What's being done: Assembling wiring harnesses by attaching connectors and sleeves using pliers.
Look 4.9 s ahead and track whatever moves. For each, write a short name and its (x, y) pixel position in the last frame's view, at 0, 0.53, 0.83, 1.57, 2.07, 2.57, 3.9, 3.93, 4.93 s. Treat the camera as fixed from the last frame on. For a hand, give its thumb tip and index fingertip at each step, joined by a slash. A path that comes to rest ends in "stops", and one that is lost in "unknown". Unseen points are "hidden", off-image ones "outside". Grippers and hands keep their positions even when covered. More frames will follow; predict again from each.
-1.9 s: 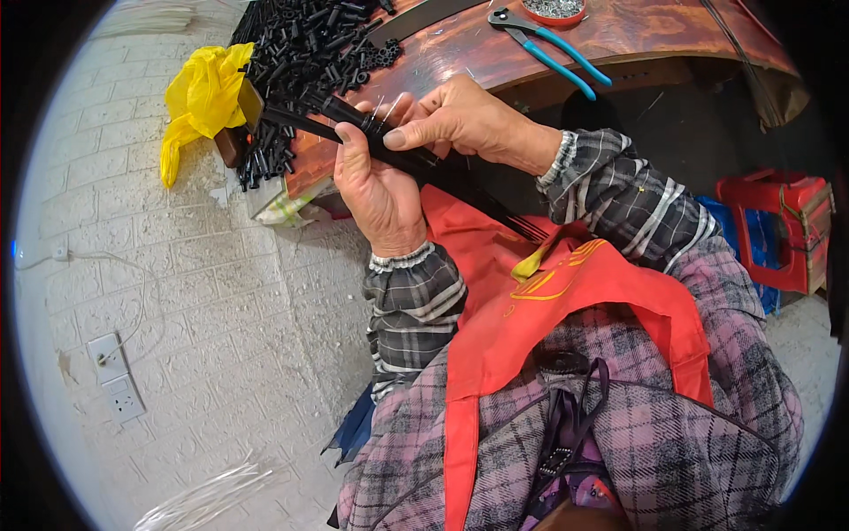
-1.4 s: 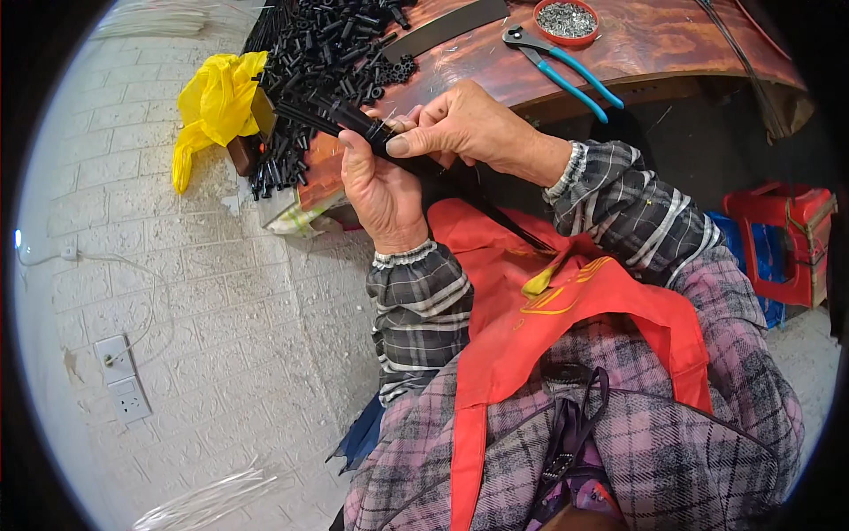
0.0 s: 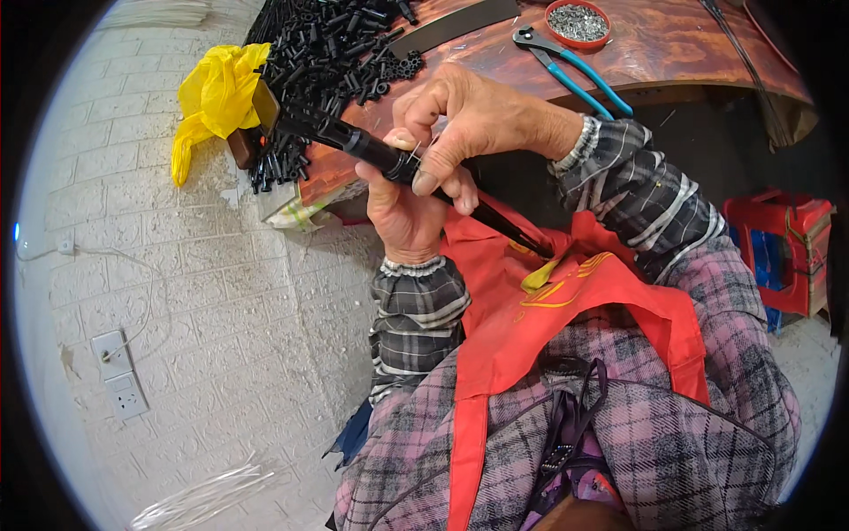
bundle of black rods with plastic sleeve: (411, 171) (403, 175) (403, 183) (433, 160) (397, 166) (402, 155) (391, 147) (389, 149) (397, 149)
blue-handled pliers: (564, 62) (564, 62) (564, 62) (564, 62) (556, 72) (489, 130) (532, 180) (536, 192) (496, 106)
left hand: (357, 175)/(422, 144) (339, 179)/(388, 126) (346, 190)/(401, 136) (368, 172)/(425, 118) (321, 174)/(400, 123) (341, 152)/(428, 116) (344, 159)/(422, 105) (337, 160)/(423, 104) (332, 162)/(433, 108)
right hand: (433, 194)/(442, 173) (421, 170)/(421, 159) (420, 171)/(437, 187) (489, 169)/(500, 165) (588, 111)/(569, 78) (532, 154)/(480, 110) (547, 188)/(560, 171) (553, 212)/(563, 192) (527, 113)/(474, 81)

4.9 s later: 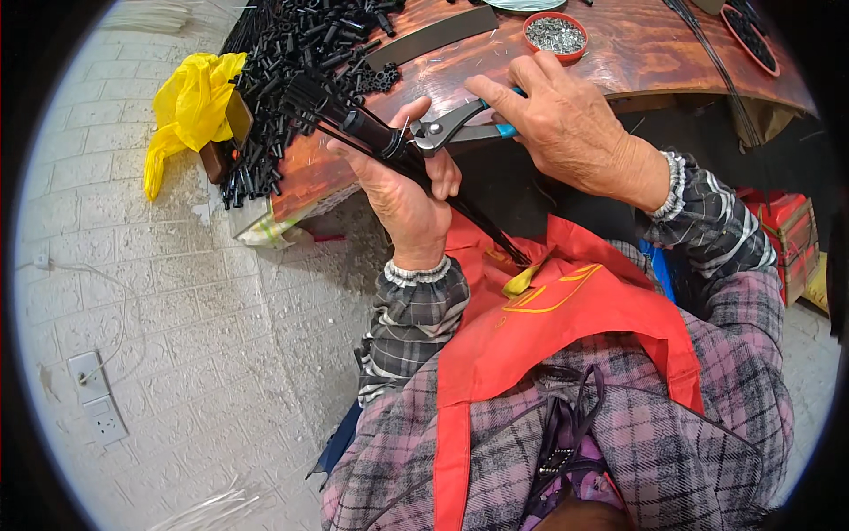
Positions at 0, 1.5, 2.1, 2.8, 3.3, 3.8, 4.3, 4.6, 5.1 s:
bundle of black rods with plastic sleeve: (402, 155) (421, 156) (418, 157) (444, 148) (443, 156) (442, 160) (437, 168) (433, 171) (429, 169)
blue-handled pliers: (486, 117) (512, 123) (510, 130) (528, 119) (529, 129) (531, 120) (524, 131) (525, 137) (514, 127)
left hand: (333, 167)/(439, 114) (467, 169)/(455, 124) (350, 154)/(463, 121) (374, 139)/(482, 113) (369, 155)/(480, 118) (369, 160)/(477, 118) (363, 174)/(467, 121) (355, 182)/(460, 121) (356, 177)/(465, 123)
right hand: (534, 123)/(486, 88) (559, 147)/(530, 112) (567, 178)/(545, 154) (576, 135)/(532, 94) (581, 152)/(533, 113) (580, 127)/(516, 80) (584, 138)/(521, 90) (582, 159)/(527, 102) (557, 122)/(511, 73)

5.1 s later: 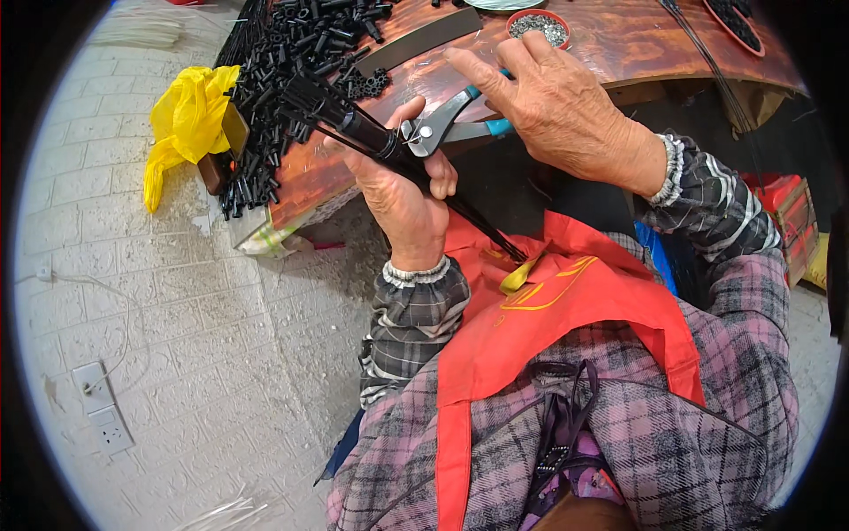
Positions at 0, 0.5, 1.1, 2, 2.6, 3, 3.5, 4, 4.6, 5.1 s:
bundle of black rods with plastic sleeve: (401, 157) (404, 150) (402, 148) (417, 148) (421, 150) (424, 145) (410, 143) (384, 162) (365, 164) (365, 150)
blue-handled pliers: (478, 112) (481, 99) (485, 103) (497, 95) (515, 96) (441, 91) (416, 100) (472, 123) (436, 107) (439, 106)
left hand: (333, 167)/(433, 113) (332, 158)/(439, 109) (334, 158)/(440, 111) (350, 147)/(453, 101) (339, 170)/(411, 88) (357, 166)/(401, 94) (344, 156)/(396, 95) (316, 188)/(391, 104) (302, 195)/(383, 110) (301, 177)/(385, 96)
right hand: (522, 105)/(469, 62) (515, 95)/(496, 63) (512, 105)/(514, 82) (522, 97)/(540, 76) (544, 119)/(555, 111) (447, 156)/(443, 140) (425, 140)/(425, 137) (509, 135)/(476, 113) (488, 109)/(418, 74) (491, 119)/(439, 80)

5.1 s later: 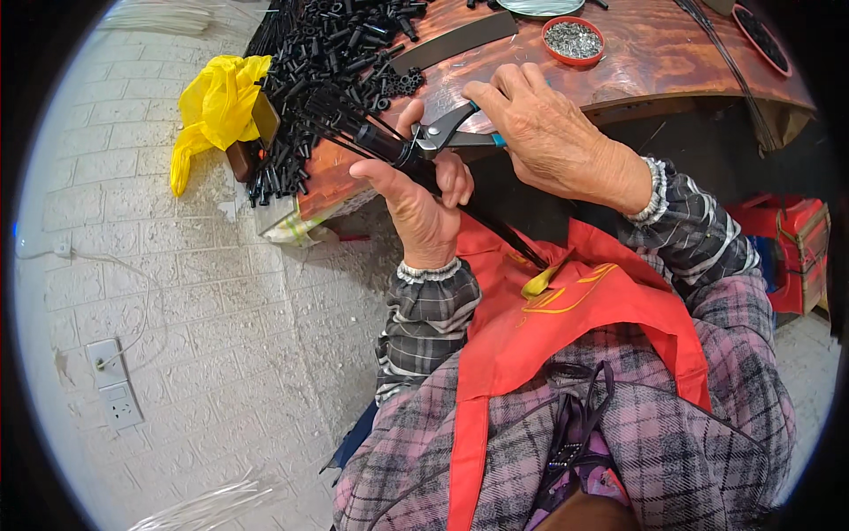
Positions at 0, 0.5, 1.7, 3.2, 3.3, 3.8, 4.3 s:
bundle of black rods with plastic sleeve: (414, 163) (411, 159) (413, 159) (453, 143) (447, 147) (461, 141) (460, 147)
blue-handled pliers: (483, 123) (480, 127) (481, 113) (552, 113) (542, 102) (555, 96) (554, 110)
left hand: (353, 186)/(433, 111) (353, 182)/(429, 109) (353, 179)/(432, 108) (500, 153)/(495, 115) (493, 161)/(483, 116) (510, 159)/(500, 113) (503, 168)/(499, 121)
right hand: (531, 139)/(485, 99) (519, 146)/(479, 105) (526, 121)/(478, 83) (608, 143)/(568, 113) (599, 128)/(560, 96) (590, 136)/(569, 100) (599, 140)/(572, 105)

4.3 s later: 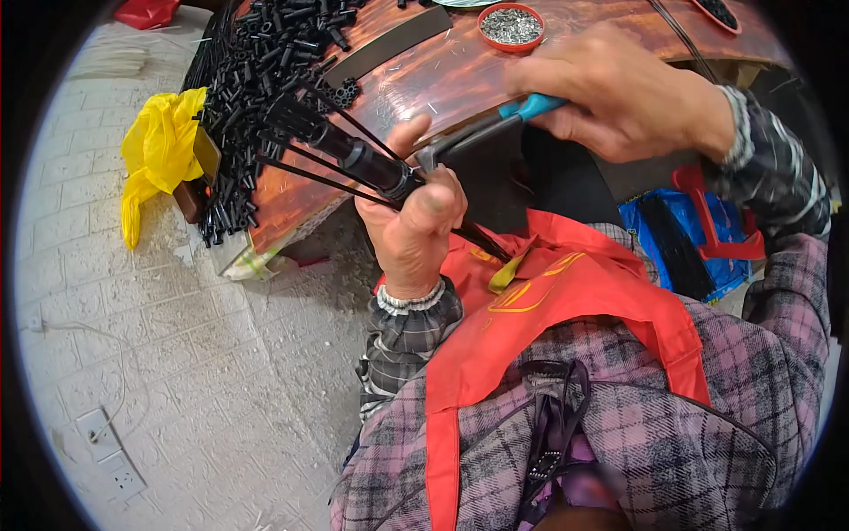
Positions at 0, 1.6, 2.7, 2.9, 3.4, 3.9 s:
bundle of black rods with plastic sleeve: (395, 181) (386, 187) (401, 168) (396, 156) (374, 147) (405, 56)
blue-handled pliers: (511, 112) (484, 127) (495, 98) (486, 101) outside outside
left hand: (454, 203)/(442, 136) (306, 198)/(423, 125) (311, 189)/(443, 113) (308, 178)/(435, 106) (291, 157)/(398, 91) (333, 46)/(425, 20)
right hand: (570, 142)/(532, 102) (554, 140)/(468, 91) (535, 103)/(543, 73) (526, 107)/(532, 87) (499, 5)/outside outside

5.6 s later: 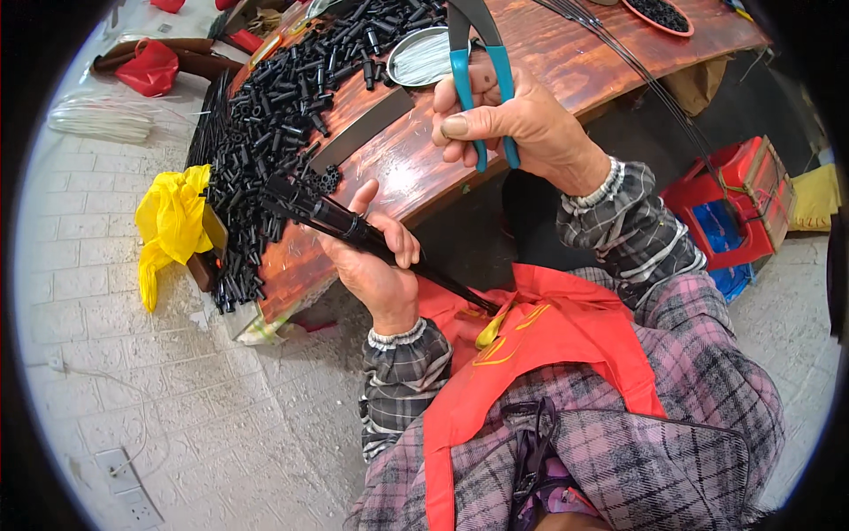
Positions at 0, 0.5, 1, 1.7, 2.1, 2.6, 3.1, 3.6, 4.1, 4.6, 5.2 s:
bundle of black rods with plastic sleeve: (374, 240) (364, 261) (341, 281) (344, 298) (328, 300) (321, 298) (320, 298) (311, 302) stops
blue-handled pliers: (479, 56) (393, 165) (358, 197) (339, 236) (319, 248) (312, 250) (316, 247) (321, 236) (318, 259) stops
small silver metal clip: hidden (373, 239) (346, 256) hidden hidden hidden hidden hidden (304, 307) stops
left hand: (312, 251)/(384, 199) (313, 266)/(376, 222) (297, 289)/(359, 242) (301, 303)/(358, 258) (292, 310)/(342, 264) (288, 309)/(335, 261) (287, 301)/(335, 258) (279, 310)/(321, 266) stops
right hand: (459, 135)/(447, 118) (388, 241)/(387, 230) (364, 258)/(362, 252) (351, 299)/(330, 266) (334, 306)/(317, 271) (324, 305)/(308, 271) (330, 300)/(314, 269) (329, 295)/(316, 263) (323, 310)/(312, 291) (315, 306)/(310, 284) (314, 304)/(307, 282)

